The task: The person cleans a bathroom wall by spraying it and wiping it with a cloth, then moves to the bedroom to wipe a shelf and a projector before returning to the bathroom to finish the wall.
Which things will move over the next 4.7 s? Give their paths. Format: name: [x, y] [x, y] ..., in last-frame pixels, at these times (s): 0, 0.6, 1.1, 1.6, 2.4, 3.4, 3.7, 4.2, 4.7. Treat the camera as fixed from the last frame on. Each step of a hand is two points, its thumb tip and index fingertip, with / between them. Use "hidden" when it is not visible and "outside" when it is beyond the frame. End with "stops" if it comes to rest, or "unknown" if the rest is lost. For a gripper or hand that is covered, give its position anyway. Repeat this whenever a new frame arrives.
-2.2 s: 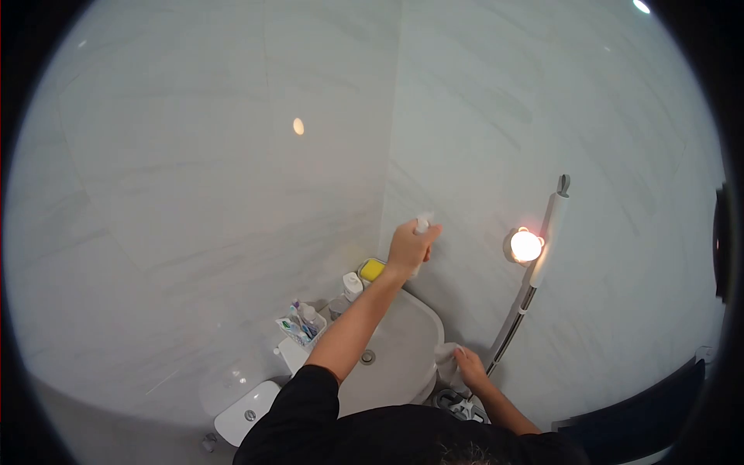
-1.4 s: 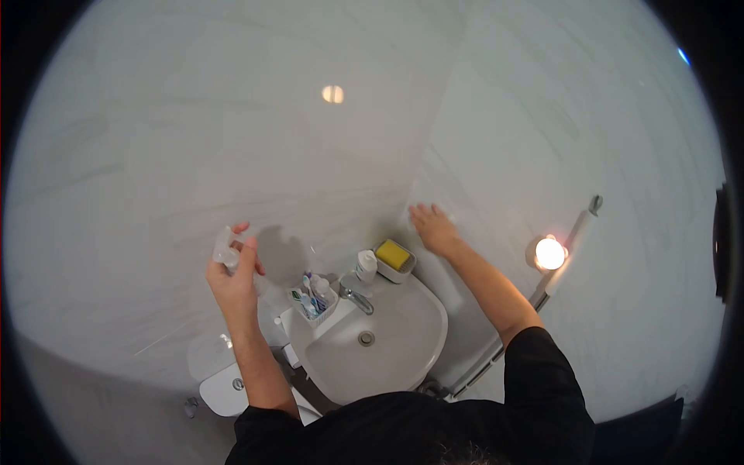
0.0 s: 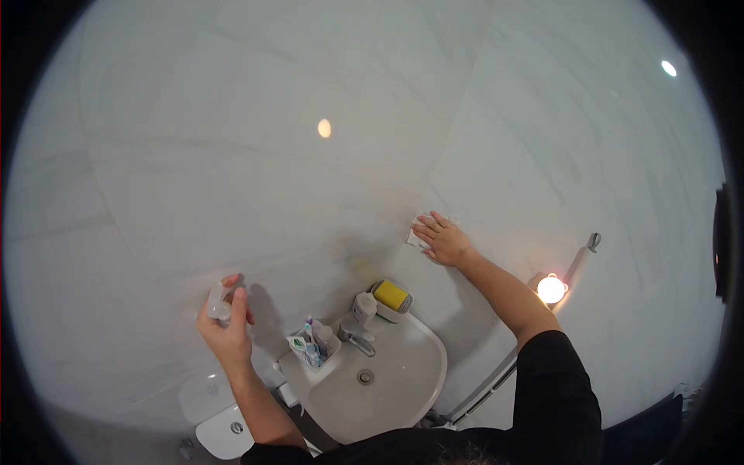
white wiping cloth: [423, 232] [485, 86] [476, 91] [426, 235] hidden hidden [537, 149] [478, 260] [627, 122]
right hand: [424, 251]/[416, 227] [481, 108]/[484, 74] [468, 109]/[478, 74] [426, 261]/[425, 227] [521, 67]/[533, 38] [550, 97]/[566, 68] [521, 158]/[533, 126] [468, 279]/[479, 252] [603, 120]/[623, 98]

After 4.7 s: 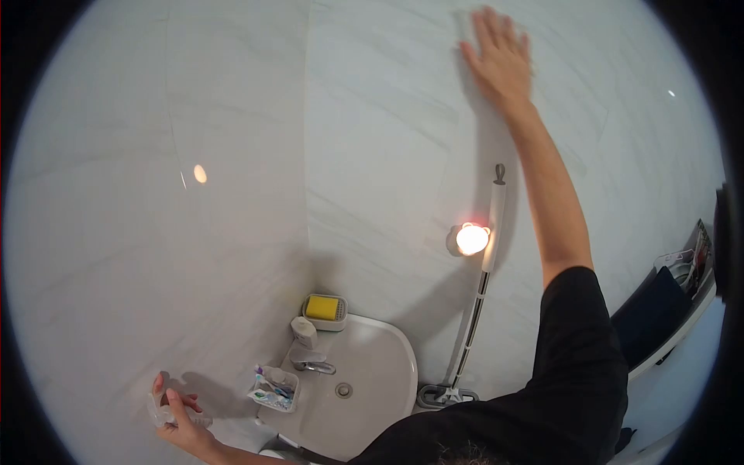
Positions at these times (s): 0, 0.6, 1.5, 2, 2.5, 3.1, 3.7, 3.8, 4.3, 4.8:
small clear spray bottle: [170, 413] [167, 413] [175, 420] outside outside outside hidden outside outside [636, 439]
white wiping cloth: [494, 37] [475, 15] [341, 125] [280, 197] [213, 310] outside hidden hidden hidden [632, 460]
left hand: [168, 389]/[158, 373] [167, 389]/[159, 375] [172, 395]/[166, 384] outside outside outside unknown
right hand: [464, 45]/[482, 14] [443, 23]/outside [171, 36]/outside [243, 208]/[265, 172] [218, 330]/[193, 318] outside unknown

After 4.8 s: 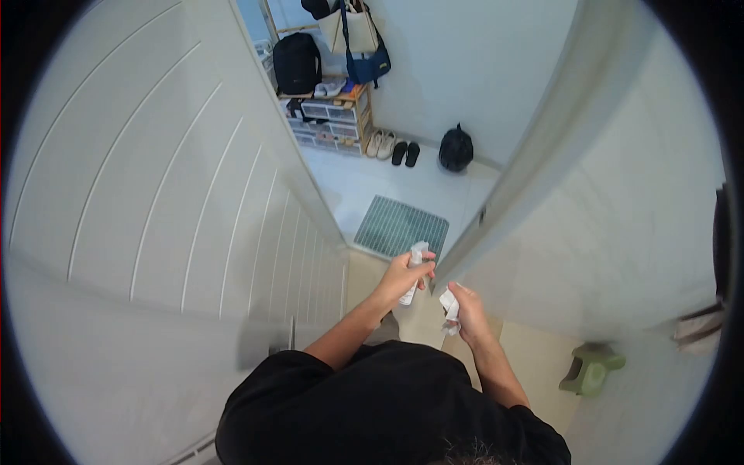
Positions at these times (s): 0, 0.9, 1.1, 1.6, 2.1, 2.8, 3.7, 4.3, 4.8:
small clear spray bottle: [413, 270] [384, 74] [345, 54] [268, 66] [208, 81] [168, 85] [136, 103] [121, 117] [101, 143]
white wiping cloth: [450, 309] [430, 79] [374, 56] [294, 75] [222, 77] [175, 83] [143, 101] [129, 114] [109, 139]
left hand: [432, 265]/[433, 256] [394, 73]/[393, 76] [355, 50]/[353, 53] [274, 58]/[274, 64] [214, 74]/[211, 80] [171, 83]/[168, 84] [139, 100]/[138, 101] [121, 114]/[121, 117] [102, 140]/[101, 142]
right hand: [452, 280]/[447, 295] [433, 64]/[432, 71] [369, 45]/[367, 50] [289, 70]/[287, 75] [214, 77]/[218, 81] [173, 84]/[175, 87] [142, 100]/[143, 102] [127, 114]/[127, 115] [107, 141]/[106, 144]

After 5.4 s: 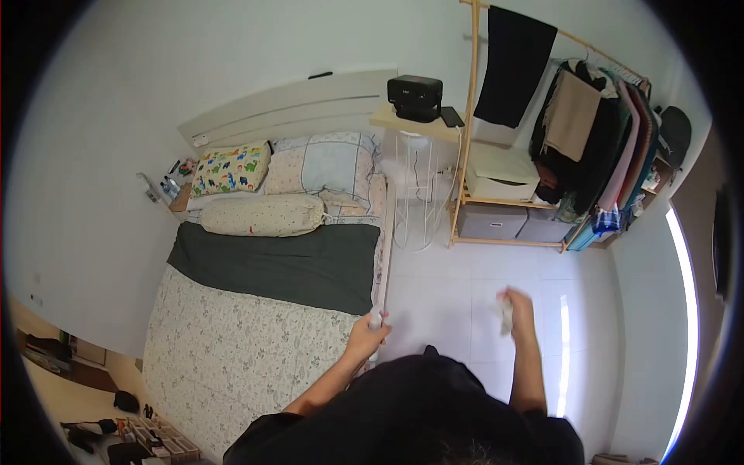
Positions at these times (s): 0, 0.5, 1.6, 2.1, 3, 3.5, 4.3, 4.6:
small clear spray bottle: [375, 322] [393, 215] [437, 131] [446, 131] [453, 134] stops
white wiping cloth: [506, 314] [458, 134] [491, 147] [493, 161] [496, 182] [497, 184] stops
black smartphone: [452, 116] [449, 113] [479, 124] [483, 146] [483, 149] [481, 143] stops
left hand: [391, 327]/[388, 317] [404, 216]/[400, 210] [448, 133]/[445, 129] [456, 132]/[452, 129] [461, 134]/[456, 130] stops
right hand: [508, 292]/[499, 297] [450, 119]/[462, 117] [483, 147]/[492, 136] [484, 165]/[493, 157] [492, 174]/[499, 170] [482, 171]/[494, 166] [498, 179]/[498, 182] [497, 182]/[495, 183]

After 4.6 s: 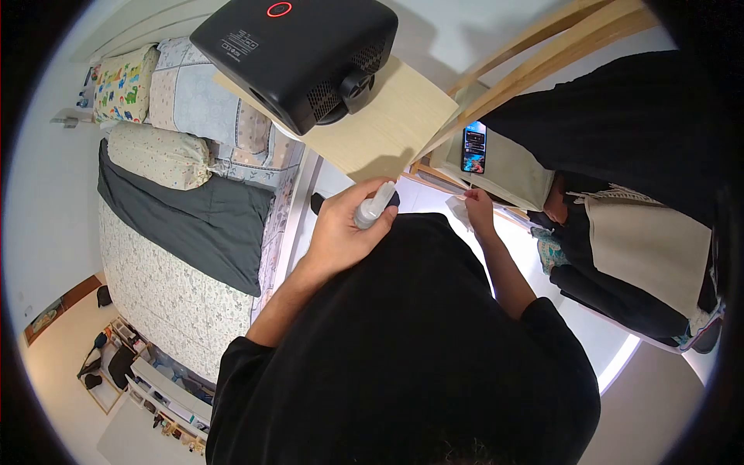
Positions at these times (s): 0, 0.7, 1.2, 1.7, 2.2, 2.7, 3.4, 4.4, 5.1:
small clear spray bottle: [372, 208] [378, 210] [364, 213] [360, 218] [345, 202] [321, 289] [339, 281] [351, 194] [323, 188]
white wiping cloth: [459, 210] [439, 198] [406, 201] [401, 206] [398, 205] [413, 209] [411, 212] [438, 188] [370, 155]
left hand: [392, 211]/[388, 184] [399, 216]/[392, 189] [390, 216]/[384, 186] [382, 217]/[379, 187] [368, 202]/[359, 174] [363, 245]/[361, 230] [348, 237]/[353, 218] [371, 198]/[369, 186] [343, 187]/[334, 162]
right hand: [467, 200]/[466, 195] [443, 198]/[441, 185] [417, 210]/[415, 201] [412, 217]/[408, 205] [435, 222]/[410, 213] [447, 215]/[429, 213] [442, 212]/[424, 210] [473, 192]/[454, 181] [365, 211]/[357, 193]

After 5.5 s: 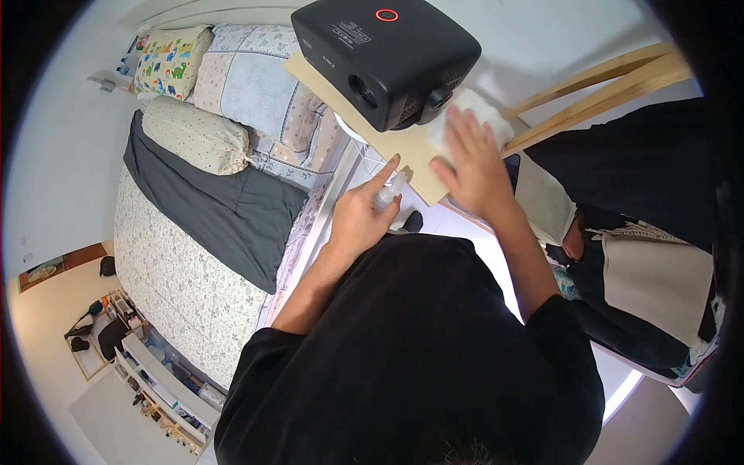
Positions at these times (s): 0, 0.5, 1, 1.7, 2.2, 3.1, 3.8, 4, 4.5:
small clear spray bottle: [388, 192] [386, 186] [376, 187] [285, 69] [286, 66] [280, 79] [285, 84] [286, 86] [272, 184]
white wiping cloth: [471, 123] [465, 127] [459, 131] [340, 129] [347, 28] [383, 147] [447, 159] [405, 163] [417, 221]
left hand: [398, 200]/[395, 164] [391, 199]/[398, 160] [378, 194]/[389, 157] [294, 60]/[302, 64] [292, 58]/[302, 62] [290, 59]/[302, 63] [298, 50]/[298, 59] [298, 50]/[301, 59] [271, 153]/[274, 155]
right hand: [442, 157]/[452, 116] [434, 167]/[451, 123] [428, 169]/[453, 126] [346, 164]/[329, 124] [321, 48]/[340, 23] [373, 179]/[388, 143] [395, 179]/[427, 143] [392, 193]/[390, 159] [431, 209]/[419, 182]

